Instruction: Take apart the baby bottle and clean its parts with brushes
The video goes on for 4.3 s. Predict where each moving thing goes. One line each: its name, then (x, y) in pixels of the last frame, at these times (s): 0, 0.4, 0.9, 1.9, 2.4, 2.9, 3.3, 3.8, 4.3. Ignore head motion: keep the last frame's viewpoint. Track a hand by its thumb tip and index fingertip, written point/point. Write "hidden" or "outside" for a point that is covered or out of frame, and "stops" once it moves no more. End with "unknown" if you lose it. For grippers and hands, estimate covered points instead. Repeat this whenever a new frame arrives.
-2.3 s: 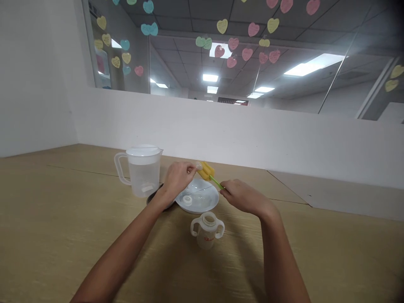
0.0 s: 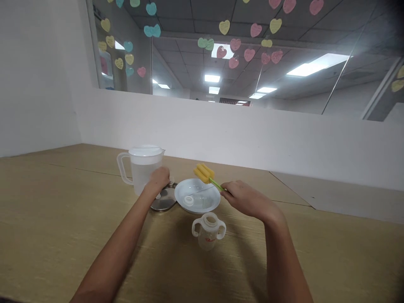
yellow sponge brush with green handle: (210, 178) (207, 185) (198, 191) (199, 191) (199, 188) (212, 177) stops
clear bottle nipple with weighted straw: (165, 185) (171, 175) (198, 172) (199, 163) (176, 160) (170, 173) (167, 181) (168, 192) hidden
left hand: (168, 182)/(167, 181) (177, 174)/(172, 180) (197, 174)/(194, 181) (202, 164)/(204, 169) (179, 160)/(180, 162) (173, 171)/(173, 173) (173, 177)/(170, 181) (171, 185)/(169, 186) (174, 188)/(172, 187)
right hand: (224, 192)/(231, 204) (219, 196)/(225, 207) (210, 197)/(213, 209) (210, 197)/(212, 207) (212, 196)/(218, 209) (227, 189)/(235, 198) stops

